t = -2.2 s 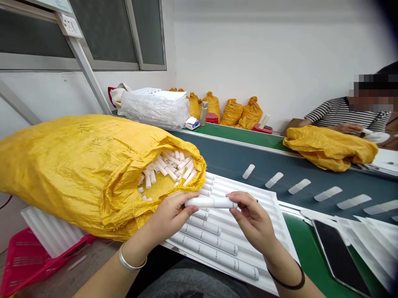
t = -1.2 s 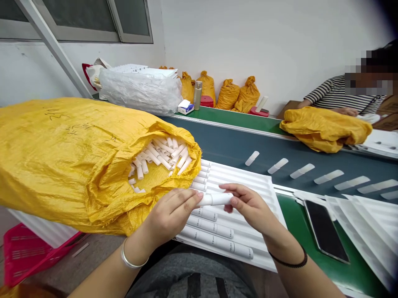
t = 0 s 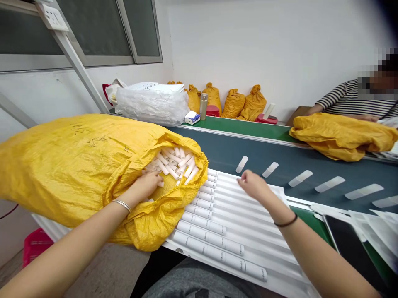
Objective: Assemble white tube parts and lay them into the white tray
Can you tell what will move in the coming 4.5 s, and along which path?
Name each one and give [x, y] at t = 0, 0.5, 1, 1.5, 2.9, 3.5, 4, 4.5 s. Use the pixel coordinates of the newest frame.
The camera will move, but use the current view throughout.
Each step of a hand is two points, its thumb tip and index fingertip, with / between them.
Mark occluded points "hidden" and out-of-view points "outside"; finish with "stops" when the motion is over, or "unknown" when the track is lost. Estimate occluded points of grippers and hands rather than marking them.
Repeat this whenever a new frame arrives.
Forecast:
white tube body: hidden [172, 176] [203, 219] [194, 217] [262, 174] stops
white printed tube cap: [216, 228] [223, 221] [221, 220] [224, 214] [241, 177] stops
white printed tube cap: [234, 247] [234, 247] [234, 247] [234, 247] [234, 247] [231, 222] [230, 237] [212, 250]
left hand: [162, 182]/[161, 185] [172, 177]/[174, 173] [199, 221]/[205, 205] [188, 217]/[194, 205] unknown
right hand: [239, 180]/[240, 182] [228, 224]/[224, 217] [226, 224]/[219, 212] [230, 216]/[224, 204] [237, 199]/[240, 203] [233, 223]/[226, 210] [235, 220]/[226, 205] [229, 216]/[224, 206]

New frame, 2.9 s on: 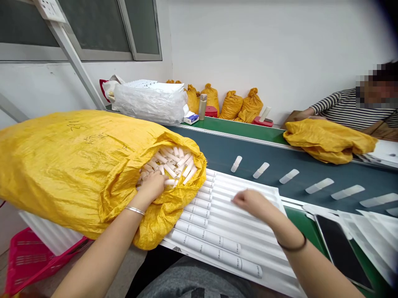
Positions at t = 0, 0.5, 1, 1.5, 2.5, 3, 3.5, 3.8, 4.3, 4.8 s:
white tube body: hidden [193, 232] hidden hidden [237, 165] [243, 166] stops
white printed tube cap: [231, 245] [231, 219] [233, 229] [221, 240] [246, 171] [242, 178] stops
white tube body: hidden hidden hidden hidden hidden [167, 184] [182, 205] [198, 215] [199, 227] [202, 210]
white printed tube cap: [212, 238] [212, 238] [212, 238] [212, 238] [212, 238] [212, 238] [219, 218] [229, 211] [225, 221] [215, 208]
right hand: [234, 199]/[237, 203] [232, 222]/[225, 210] [234, 219]/[226, 204] [228, 215]/[223, 205] [233, 167]/[233, 163] [232, 183]/[235, 187] [222, 227]/[219, 219] [231, 216]/[228, 204] [229, 219]/[221, 207] [214, 205]/[212, 198]

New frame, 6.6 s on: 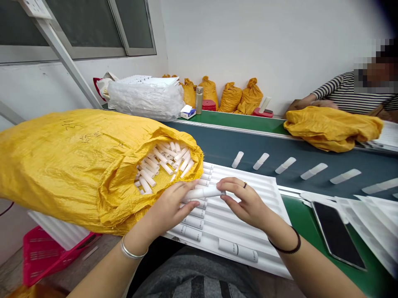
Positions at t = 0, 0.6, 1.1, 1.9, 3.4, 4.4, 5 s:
white tube body: [195, 193] [191, 191] [187, 194] [232, 152] [257, 159] stops
white printed tube cap: [215, 190] [214, 189] [209, 193] [229, 158] [251, 166] stops
white tube body: hidden hidden hidden hidden [191, 193] [192, 186] [231, 153]
white printed tube cap: [228, 247] [228, 247] [228, 247] [228, 247] [223, 197] [209, 186] [228, 160]
left hand: [196, 202]/[199, 183] [186, 198]/[191, 185] [188, 200]/[194, 188] [146, 178]/[152, 176] [188, 194]/[184, 188] [183, 200]/[182, 179] [147, 184]/[152, 182]
right hand: [224, 197]/[217, 189] [222, 192]/[218, 182] [217, 197]/[212, 185] [228, 158]/[230, 159] [225, 201]/[219, 192] [212, 188]/[211, 183] [231, 181]/[235, 180]

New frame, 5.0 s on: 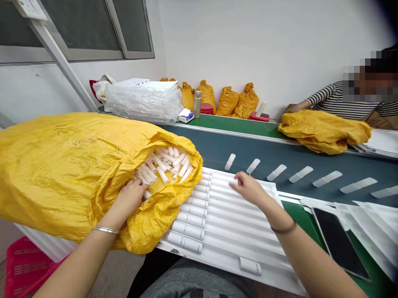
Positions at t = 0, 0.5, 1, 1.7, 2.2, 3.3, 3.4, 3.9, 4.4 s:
white tube body: [146, 194] [189, 206] [191, 218] [190, 221] [222, 166] [240, 163] stops
white printed tube cap: [250, 266] [238, 228] [216, 210] [210, 217] [229, 170] [237, 176] stops
white tube body: hidden hidden hidden hidden hidden [171, 184] [178, 187] [182, 200] [191, 208]
white printed tube cap: hidden hidden hidden hidden hidden [209, 170] [206, 182] [209, 203] [208, 209]
left hand: [144, 191]/[149, 189] [190, 207]/[192, 198] [193, 218]/[196, 201] [193, 219]/[202, 204] [161, 184]/[161, 176] [170, 189]/[174, 179] [173, 192]/[180, 181] [182, 207]/[184, 188] [184, 213]/[193, 199]
right hand: [232, 187]/[236, 186] [240, 235]/[232, 226] [225, 212]/[215, 201] [216, 212]/[210, 204] [222, 171]/[221, 166] [211, 174]/[210, 170] [209, 182]/[206, 176] [217, 204]/[210, 193] [214, 202]/[206, 197]

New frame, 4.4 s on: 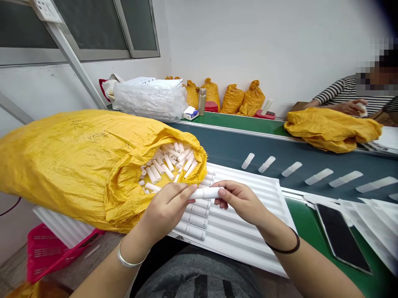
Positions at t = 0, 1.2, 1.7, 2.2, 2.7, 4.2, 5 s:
white tube body: [197, 194] [274, 159] stops
white printed tube cap: [212, 193] hidden [265, 166] stops
white tube body: hidden [169, 176] [174, 182] [189, 187] [190, 194] [260, 158] [260, 158]
white printed tube cap: hidden hidden [206, 183] [217, 182] [211, 190] [245, 162] [245, 162]
white tube body: hidden hidden hidden hidden hidden [178, 171] [187, 187]
white printed tube cap: hidden hidden hidden hidden hidden [213, 170] [210, 183]
left hand: [189, 200]/[198, 187] [165, 180]/[168, 176] [178, 185]/[168, 169] [186, 194]/[187, 186] [190, 200]/[193, 188] [175, 175]/[169, 170] [185, 195]/[191, 181]
right hand: [217, 190]/[209, 187] [222, 167]/[223, 168] [211, 188]/[211, 182] [224, 185]/[217, 176] [219, 192]/[211, 182] [214, 175]/[213, 171] [218, 187]/[211, 177]

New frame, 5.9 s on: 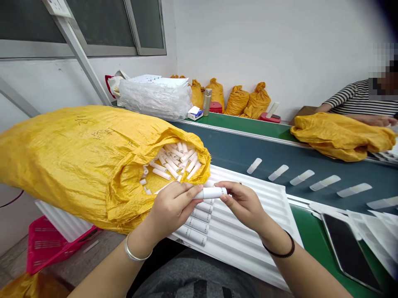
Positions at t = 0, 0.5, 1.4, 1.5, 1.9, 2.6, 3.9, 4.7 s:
white tube body: [198, 194] [203, 197] [244, 157] stops
white printed tube cap: [215, 192] [215, 197] [237, 168] [239, 166] stops
white tube body: hidden [165, 188] [167, 186] [171, 178] [175, 171] [188, 187] [195, 194] [240, 160]
white printed tube cap: hidden hidden hidden [213, 179] [214, 179] [212, 185] [210, 186] [235, 167]
left hand: [197, 200]/[205, 188] [197, 203]/[209, 184] [161, 188]/[162, 191] [166, 182]/[167, 180] [181, 183]/[170, 162] [188, 191]/[187, 183] [196, 203]/[197, 184] [166, 179]/[169, 178]
right hand: [220, 196]/[215, 186] [217, 198]/[210, 194] [228, 171]/[230, 175] [216, 179]/[216, 181] [214, 183]/[211, 180] [220, 191]/[213, 181] [210, 188]/[208, 181] [215, 187]/[213, 185]

